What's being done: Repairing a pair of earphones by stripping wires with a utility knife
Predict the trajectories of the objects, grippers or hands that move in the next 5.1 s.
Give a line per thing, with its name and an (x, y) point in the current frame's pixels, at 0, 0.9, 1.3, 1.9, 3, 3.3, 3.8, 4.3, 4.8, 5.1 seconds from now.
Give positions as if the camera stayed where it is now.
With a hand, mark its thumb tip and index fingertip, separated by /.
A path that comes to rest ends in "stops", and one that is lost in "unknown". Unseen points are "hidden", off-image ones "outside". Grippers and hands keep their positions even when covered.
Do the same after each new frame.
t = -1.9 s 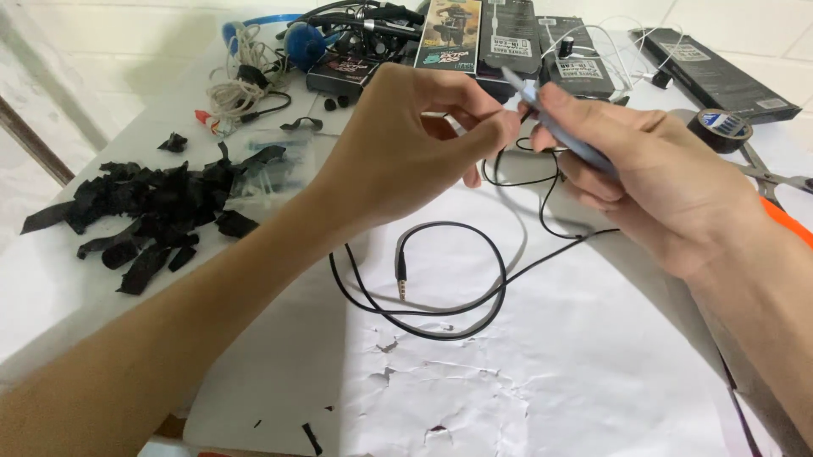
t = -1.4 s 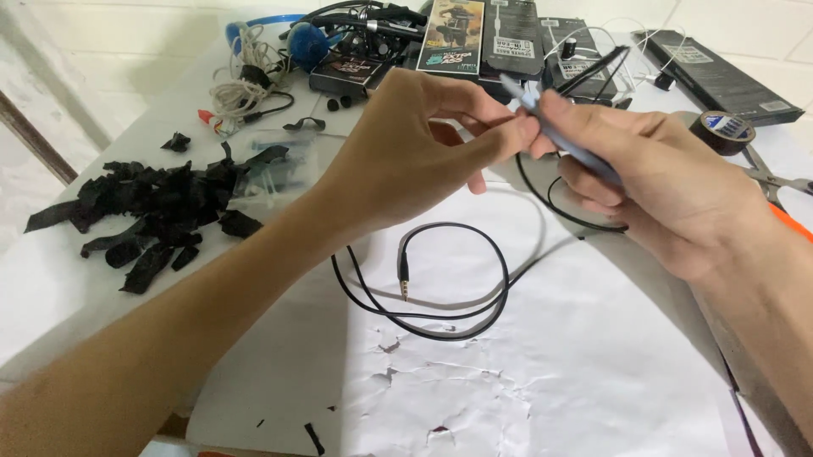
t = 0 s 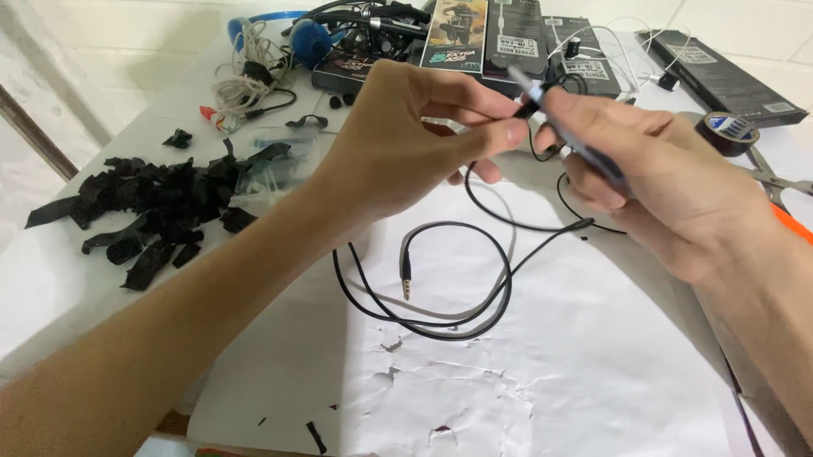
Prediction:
light blue utility knife: (575, 137) (570, 139) (560, 142) (559, 157) (572, 166) (581, 156) (602, 133) (551, 152) (558, 145) (566, 145)
left hand: (525, 130)/(523, 123) (518, 129)/(524, 152) (518, 118)/(511, 147) (496, 107)/(503, 138) (494, 122)/(509, 129) (512, 115)/(499, 126) (530, 119)/(527, 152) (505, 121)/(506, 153) (479, 121)/(482, 150) (489, 126)/(498, 146)
right hand: (553, 98)/(547, 149) (550, 96)/(541, 150) (543, 100)/(529, 164) (530, 114)/(530, 181) (547, 126)/(503, 167) (564, 117)/(532, 159) (578, 89)/(580, 143) (534, 132)/(530, 150) (544, 124)/(530, 124) (557, 103)/(545, 127)

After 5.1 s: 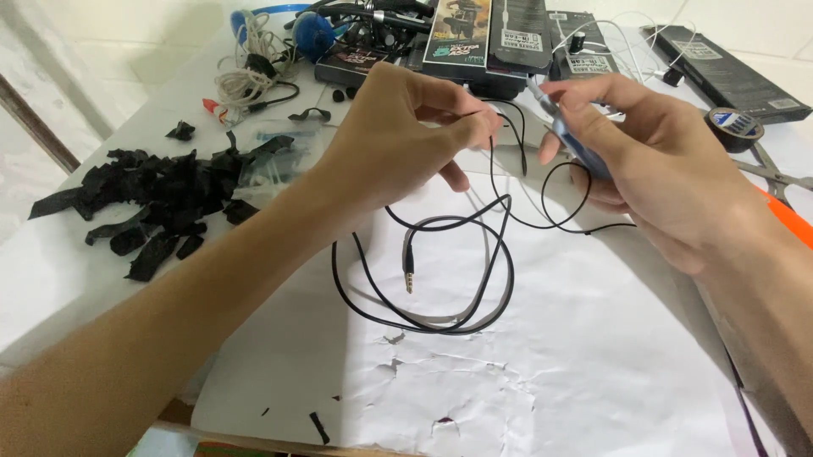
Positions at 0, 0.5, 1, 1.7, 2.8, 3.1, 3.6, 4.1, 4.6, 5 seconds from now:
light blue utility knife: (570, 138) (569, 148) (566, 140) (556, 166) (565, 152) (605, 133) (571, 151) (610, 121) (582, 142) (588, 131)
left hand: (493, 119)/(502, 139) (496, 123)/(502, 148) (495, 126)/(504, 148) (504, 125)/(519, 131) (514, 112)/(506, 151) (498, 115)/(504, 146) (540, 138)/(521, 133) (535, 135)/(529, 149) (554, 137)/(543, 123) (537, 146)/(527, 155)
right hand: (562, 96)/(550, 120) (553, 121)/(533, 121) (557, 93)/(520, 133) (532, 131)/(509, 147) (541, 108)/(527, 122) (582, 76)/(581, 95) (547, 108)/(540, 132) (596, 67)/(570, 78) (555, 96)/(545, 122) (570, 80)/(551, 101)

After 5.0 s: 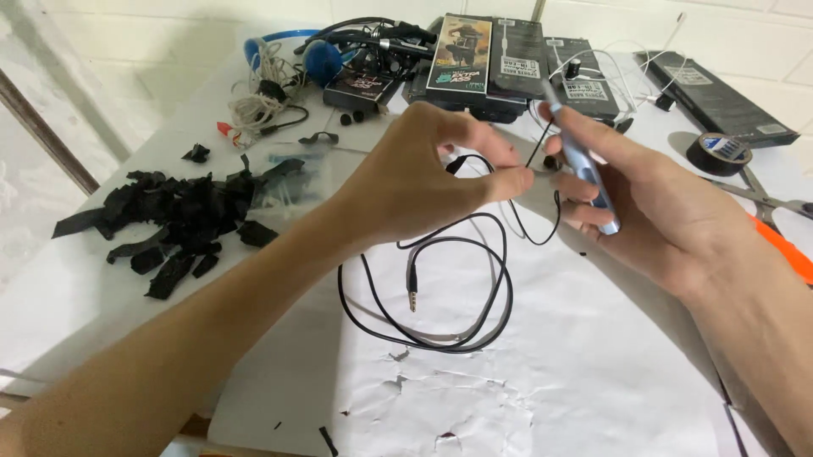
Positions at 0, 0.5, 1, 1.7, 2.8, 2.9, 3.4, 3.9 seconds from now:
light blue utility knife: (579, 160) (642, 123) (661, 122) (506, 235) (544, 138) (544, 139) (539, 149) (544, 138)
left hand: (530, 176)/(522, 183) (525, 199)/(519, 203) (491, 136)/(477, 173) (528, 149)/(532, 115) (500, 134)/(503, 116) (499, 134)/(510, 120) (487, 138)/(498, 103) (491, 141)/(502, 108)
right hand: (562, 113)/(545, 131) (641, 68)/(628, 79) (658, 68)/(637, 67) (485, 239)/(469, 241) (538, 138)/(525, 137) (541, 138)/(529, 130) (530, 147)/(521, 143) (540, 132)/(528, 140)

